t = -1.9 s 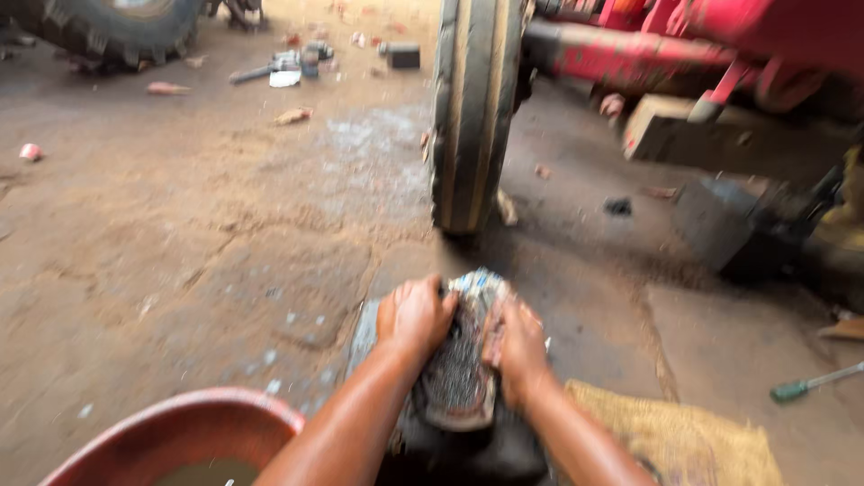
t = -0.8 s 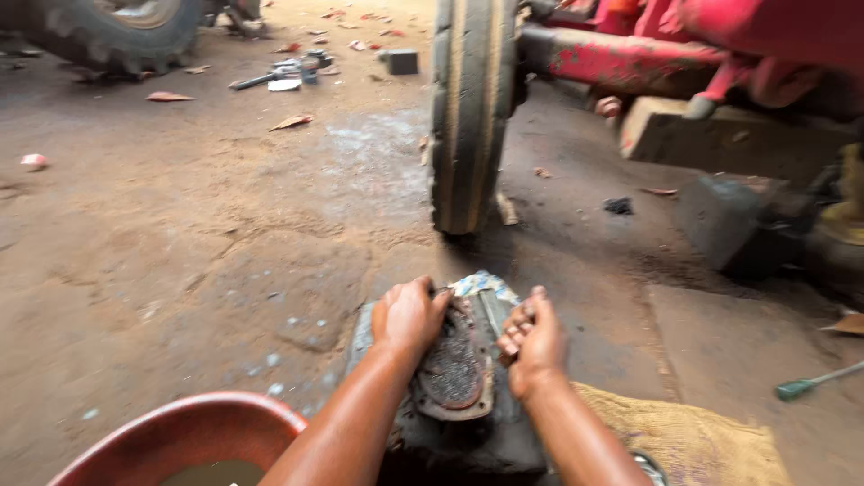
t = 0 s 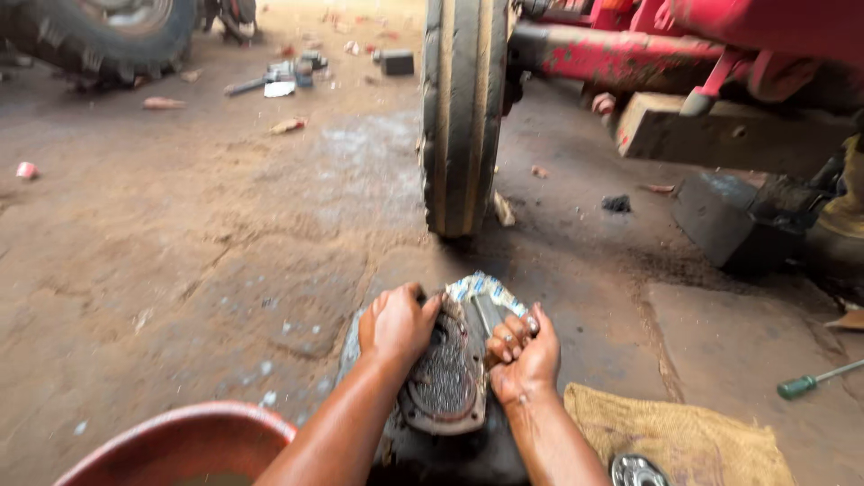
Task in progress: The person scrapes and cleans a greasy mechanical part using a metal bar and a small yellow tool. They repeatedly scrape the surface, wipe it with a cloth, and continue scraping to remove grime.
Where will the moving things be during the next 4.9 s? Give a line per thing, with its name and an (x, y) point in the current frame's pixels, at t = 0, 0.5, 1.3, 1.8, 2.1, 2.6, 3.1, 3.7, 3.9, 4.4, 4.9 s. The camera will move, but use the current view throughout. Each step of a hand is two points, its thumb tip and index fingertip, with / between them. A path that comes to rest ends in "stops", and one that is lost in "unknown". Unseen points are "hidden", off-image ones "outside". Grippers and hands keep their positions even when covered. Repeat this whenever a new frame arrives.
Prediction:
greasy oval metal housing: (444, 371) (444, 364) (448, 365) (449, 375) (451, 375) (449, 373) (455, 383) (450, 382) (450, 370) (450, 369) (430, 358)
left hand: (442, 295)/(424, 298) (441, 293)/(419, 299) (440, 300)/(421, 303) (448, 298)/(428, 298) (445, 300)/(425, 305) (441, 303)/(423, 303) (444, 303)/(426, 302) (444, 302)/(424, 301) (442, 296)/(425, 295) (450, 303)/(429, 293) (483, 454)/(471, 437)
right hand: (537, 312)/(531, 336) (539, 302)/(533, 324) (499, 287)/(499, 321) (497, 294)/(489, 325) (478, 278)/(472, 305) (495, 285)/(489, 317) (484, 310)/(477, 334) (507, 295)/(497, 324) (514, 297)/(506, 331) (511, 314)/(523, 324) (570, 321)/(586, 327)

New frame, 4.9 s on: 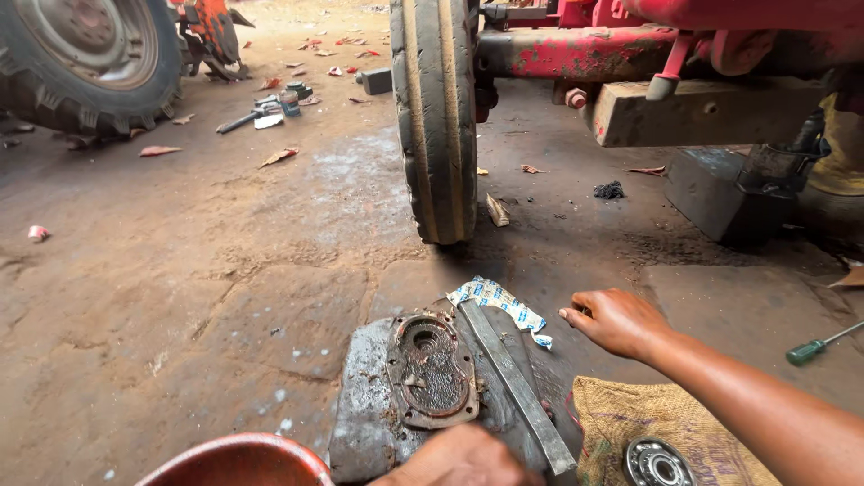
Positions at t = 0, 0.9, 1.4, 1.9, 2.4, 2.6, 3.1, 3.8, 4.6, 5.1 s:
greasy oval metal housing: (432, 369) (419, 383) (436, 401) (456, 372) (457, 365) (454, 366) (462, 334) (474, 348) (484, 349) (474, 340)
left hand: (492, 455)/(480, 441) (496, 428)/(492, 415) outside (457, 403)/(454, 434) (433, 369)/(432, 392) (431, 371)/(424, 384) (423, 344)/(394, 336) (442, 287)/(441, 295) (449, 291)/(451, 289) (398, 316)/(381, 315)
right hand: (564, 316)/(581, 321) (550, 368)/(559, 353) (513, 362)/(524, 345) (444, 341)/(459, 318) (457, 325)/(485, 329) (461, 324)/(479, 325) (452, 283)/(457, 291) (521, 359)/(533, 355) (506, 379)/(498, 304) (500, 367)/(500, 311)

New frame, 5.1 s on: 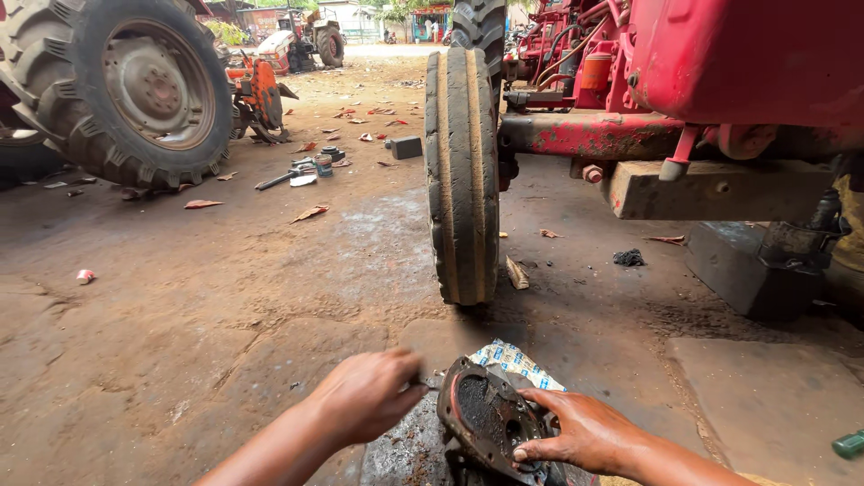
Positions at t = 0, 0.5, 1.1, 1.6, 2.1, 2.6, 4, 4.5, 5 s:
greasy oval metal housing: (491, 420) (508, 424) (470, 427) (470, 420) (472, 428) (466, 430) (476, 431) (471, 447) (470, 445)
small yellow scraper: hidden hidden hidden (520, 434) (507, 398) hidden hidden hidden hidden
left hand: (418, 393)/(401, 389) (485, 388)/(474, 390) (456, 363)/(442, 381) (464, 382)/(447, 408) (453, 374)/(442, 412) (428, 385)/(444, 407) (436, 370)/(434, 384) (432, 373)/(442, 384) (436, 380)/(448, 381)
right hand: (519, 454)/(519, 390) (532, 448)/(538, 399) (518, 383)/(508, 379) (522, 412)/(510, 385) (519, 410)/(507, 403) (472, 412)/(474, 409) (473, 405)/(471, 393) (467, 415)/(458, 409) (466, 402)/(465, 406)

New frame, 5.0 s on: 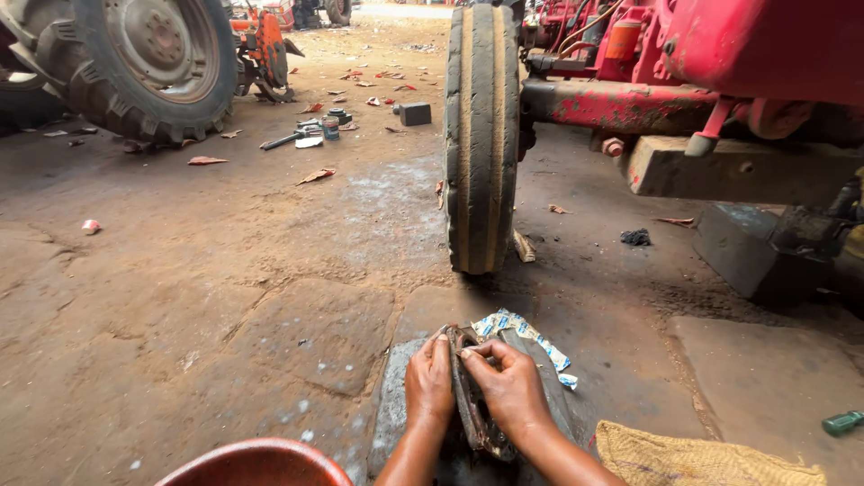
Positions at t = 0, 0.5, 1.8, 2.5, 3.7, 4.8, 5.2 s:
left hand: (442, 334)/(452, 337) (439, 333)/(451, 332) (438, 333)/(454, 344) (441, 333)/(457, 342) (438, 332)/(454, 337) (439, 330)/(454, 338) (465, 329)/(451, 330)
right hand: (470, 355)/(469, 360) (474, 367)/(471, 375) (479, 387)/(475, 393) (472, 370)/(468, 374) (475, 377)/(471, 387) (467, 351)/(468, 358) (531, 325)/(532, 310)

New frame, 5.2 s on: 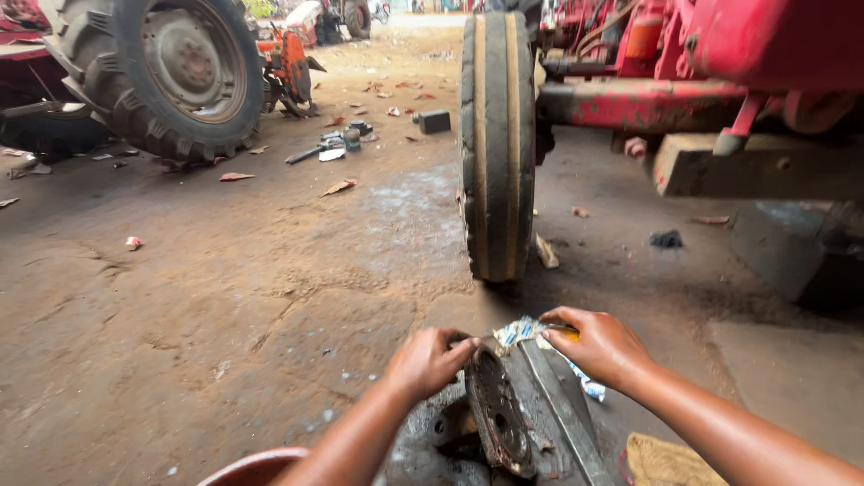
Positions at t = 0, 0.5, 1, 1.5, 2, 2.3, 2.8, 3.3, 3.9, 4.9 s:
small yellow scraper: (563, 331) (571, 349) (489, 343) (536, 326) (483, 328) (477, 339) (486, 351) (477, 355) hidden (468, 348)
left hand: (474, 340)/(461, 341) (461, 355)/(447, 344) (466, 338)/(451, 337) (464, 322)/(451, 339) (448, 327)/(451, 341) (444, 333)/(445, 344) stops
right hand: (542, 335)/(543, 319) (562, 349)/(556, 325) (517, 360)/(503, 352) (533, 324)/(530, 330) (484, 330)/(480, 319) (470, 334)/(470, 322) (482, 359)/(478, 332) (481, 361)/(479, 347) (477, 364)/(479, 353) (469, 357)/(477, 351)

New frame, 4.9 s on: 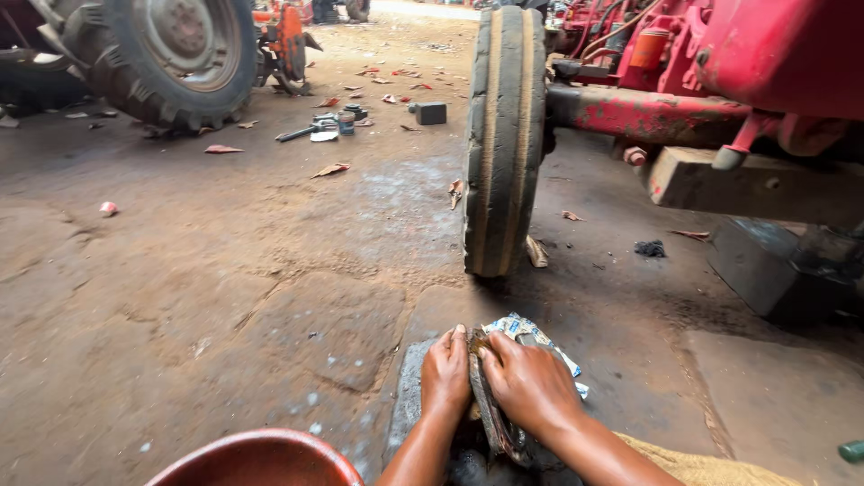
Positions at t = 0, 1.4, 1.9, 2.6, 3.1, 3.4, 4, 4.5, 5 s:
greasy oval metal housing: (490, 402) (490, 403) (495, 399) (480, 386) (489, 379) stops
small yellow scraper: (481, 343) hidden (520, 339) (528, 354) (502, 429) (492, 444) (448, 459) (517, 318) (441, 359)
left hand: (454, 329)/(462, 343) (452, 331)/(462, 346) (478, 343)/(462, 353) (485, 344)/(482, 348) (489, 338)/(486, 353) (490, 340)/(487, 356) (501, 344)/(496, 358) (489, 314)/(496, 313) (452, 380)/(441, 362)
right hand: (481, 352)/(489, 347) (475, 346)/(485, 347) (500, 337)/(511, 310) (525, 360)/(516, 351) (507, 435)/(509, 425) (499, 443)/(508, 444) (456, 470)/(454, 458) (510, 317)/(511, 320) (547, 382)/(565, 374)

